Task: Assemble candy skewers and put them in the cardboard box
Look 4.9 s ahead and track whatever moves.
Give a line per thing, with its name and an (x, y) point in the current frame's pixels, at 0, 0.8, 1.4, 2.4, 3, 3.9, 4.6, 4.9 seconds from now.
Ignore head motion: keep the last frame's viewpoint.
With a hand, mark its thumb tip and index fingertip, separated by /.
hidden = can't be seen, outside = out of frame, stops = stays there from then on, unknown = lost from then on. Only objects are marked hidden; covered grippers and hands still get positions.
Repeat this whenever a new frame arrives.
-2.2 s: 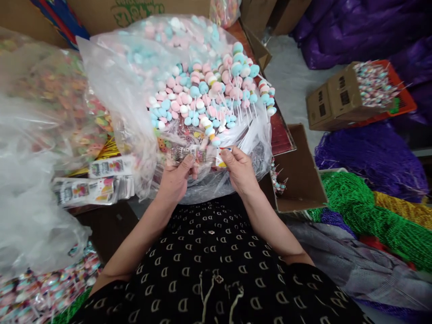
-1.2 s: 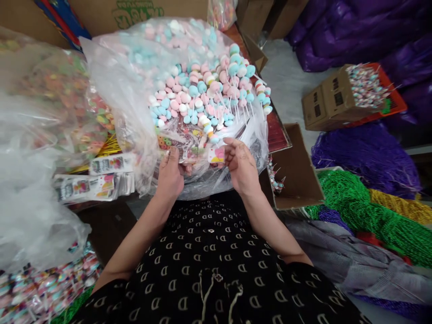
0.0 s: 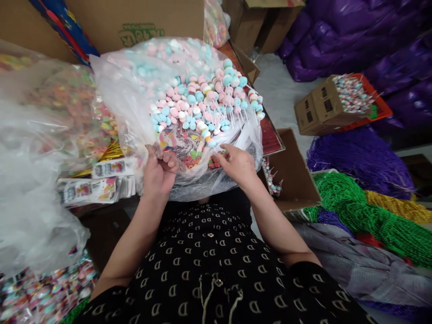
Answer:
clear printed candy wrapper: (166, 155) (180, 146) (185, 154) (190, 157) (213, 141) (205, 121) (196, 134) (187, 131)
pastel marshmallow skewer: (207, 136) (217, 150) (220, 162) (219, 167) (225, 159) (211, 156) (212, 165) (206, 161)
left hand: (146, 136)/(158, 157) (165, 135)/(170, 156) (164, 139)/(171, 151) (182, 142)/(177, 154) (211, 128)/(201, 120) (235, 133)/(224, 138) (213, 127)/(206, 137) (212, 123)/(201, 142)
right hand: (216, 154)/(218, 152) (242, 165)/(238, 166) (248, 170)/(245, 171) (243, 174)/(238, 176) (249, 166)/(237, 173) (235, 168)/(217, 175) (236, 173)/(224, 186) (232, 173)/(215, 179)

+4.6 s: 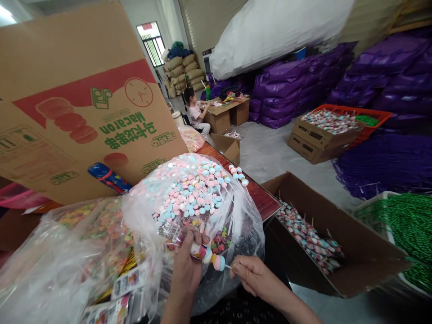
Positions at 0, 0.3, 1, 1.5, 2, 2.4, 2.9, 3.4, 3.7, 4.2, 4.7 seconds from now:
clear printed candy wrapper: (182, 238) (173, 240) (174, 243) (175, 246) (178, 238) (178, 239) (171, 241) (168, 245) (163, 246) (174, 248) (187, 243)
pastel marshmallow skewer: (209, 257) (203, 254) (204, 249) (204, 254) (203, 251) (201, 248) (204, 251) (207, 254) (204, 256) (206, 224) (212, 221)
left hand: (191, 229)/(194, 233) (189, 229)/(190, 241) (178, 233)/(180, 227) (184, 235)/(186, 235) (195, 237)/(198, 235) (202, 241)/(206, 240) (176, 227)/(184, 230) (180, 231)/(186, 237) (171, 232)/(178, 233) (182, 233)/(191, 240) (186, 237)/(192, 236)
right hand: (231, 263)/(232, 280) (226, 265)/(220, 271) (225, 259)/(219, 262) (229, 261)/(222, 274) (225, 262)/(219, 271) (224, 260)/(219, 269) (227, 265)/(227, 269) (228, 264)/(231, 280) (222, 267)/(228, 281) (207, 256)/(209, 256) (207, 251)/(213, 256)

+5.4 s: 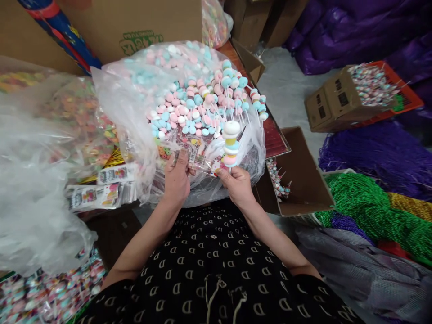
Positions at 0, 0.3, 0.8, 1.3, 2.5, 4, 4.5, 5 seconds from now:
clear printed candy wrapper: (194, 157) (177, 149) (183, 149) (191, 156) (195, 161) (190, 147) (198, 144) (185, 146)
pastel marshmallow skewer: (231, 147) (238, 146) (225, 168) (230, 172) (216, 173) (202, 164) stops
left hand: (187, 145)/(184, 159) (158, 132)/(165, 151) (164, 134)/(170, 151) (178, 137)/(176, 152) (189, 143)/(182, 152) (209, 152)/(209, 149) (216, 159)/(211, 154) (197, 142)/(203, 147)
right hand: (215, 167)/(215, 175) (234, 173)/(225, 175) (240, 186)/(233, 192) (251, 184)/(244, 180) (235, 183)/(234, 189) (222, 184)/(214, 186) (222, 187)/(213, 188) (221, 184)/(215, 180)

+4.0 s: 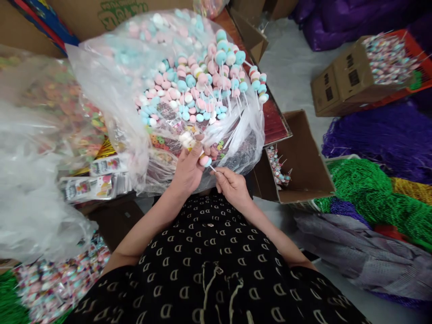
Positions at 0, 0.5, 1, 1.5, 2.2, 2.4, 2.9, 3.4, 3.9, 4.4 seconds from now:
clear printed candy wrapper: (181, 133) (189, 129) (176, 132) (189, 126) (188, 129) (179, 137) (186, 141) (190, 144) (192, 141) (202, 141)
pastel marshmallow skewer: (196, 151) (200, 150) (199, 149) (202, 147) (202, 148) (200, 155) (199, 156) (200, 153) (200, 147) (208, 148)
left hand: (201, 138)/(202, 134) (210, 145)/(204, 140) (188, 127)/(196, 132) (211, 145)/(211, 144) (195, 136)/(200, 134) (191, 132)/(195, 132) (190, 129)/(196, 126) (203, 137)/(207, 141) (205, 141)/(208, 142) (218, 145)/(219, 146)
right hand: (217, 172)/(210, 174) (217, 175)/(209, 176) (217, 172)/(210, 168) (219, 172)/(211, 171) (218, 174)/(209, 173) (217, 176)/(208, 176) (217, 175)/(208, 179) (217, 170)/(209, 175) (217, 167)/(210, 173) (225, 161)/(214, 173)

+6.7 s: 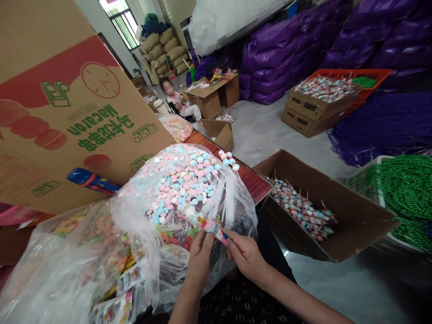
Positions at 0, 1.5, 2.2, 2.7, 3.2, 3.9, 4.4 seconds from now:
clear printed candy wrapper: (203, 222) (199, 219) (224, 225) (224, 236) (123, 247) (69, 304) (71, 300)
pastel marshmallow skewer: (204, 223) (200, 220) (223, 229) (224, 238) (124, 250) (72, 305) (74, 302)
left hand: (210, 232)/(213, 228) (214, 230)/(214, 244) (225, 253)/(231, 234) (217, 268)/(237, 262) (134, 264)/(143, 269) (85, 302)/(94, 310) (87, 300)/(97, 306)
right hand: (227, 240)/(214, 238) (220, 247)/(225, 264) (214, 243)/(210, 239) (216, 257)/(218, 247) (155, 257)/(155, 243) (139, 249)/(146, 248) (145, 241)/(149, 246)

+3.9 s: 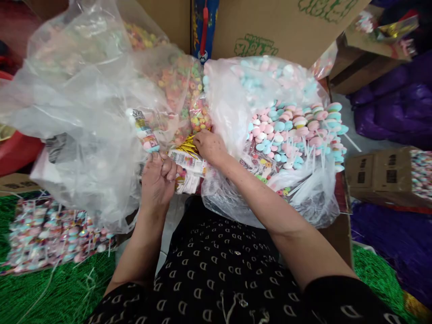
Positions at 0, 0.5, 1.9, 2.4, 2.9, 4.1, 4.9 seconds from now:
clear printed candy wrapper: (144, 131) (148, 130) (193, 125) (181, 124) (202, 129) (247, 148) (244, 154)
pastel marshmallow skewer: (146, 135) (150, 134) (193, 131) (181, 129) (202, 134) (245, 152) (243, 158)
gold twist tie: hidden (203, 138) (202, 156) (209, 144) (204, 156) (236, 171) (238, 178)
left hand: (156, 143)/(164, 158) (161, 144)/(167, 158) (198, 146)/(196, 159) (190, 144)/(191, 158) (204, 152)/(198, 167) (238, 164)/(234, 184) (239, 164)/(246, 152)
right hand: (195, 140)/(195, 144) (209, 140)/(207, 147) (201, 153)/(206, 157) (212, 138)/(215, 148) (208, 156)/(207, 162) (236, 169)/(235, 178) (244, 181)/(242, 189)

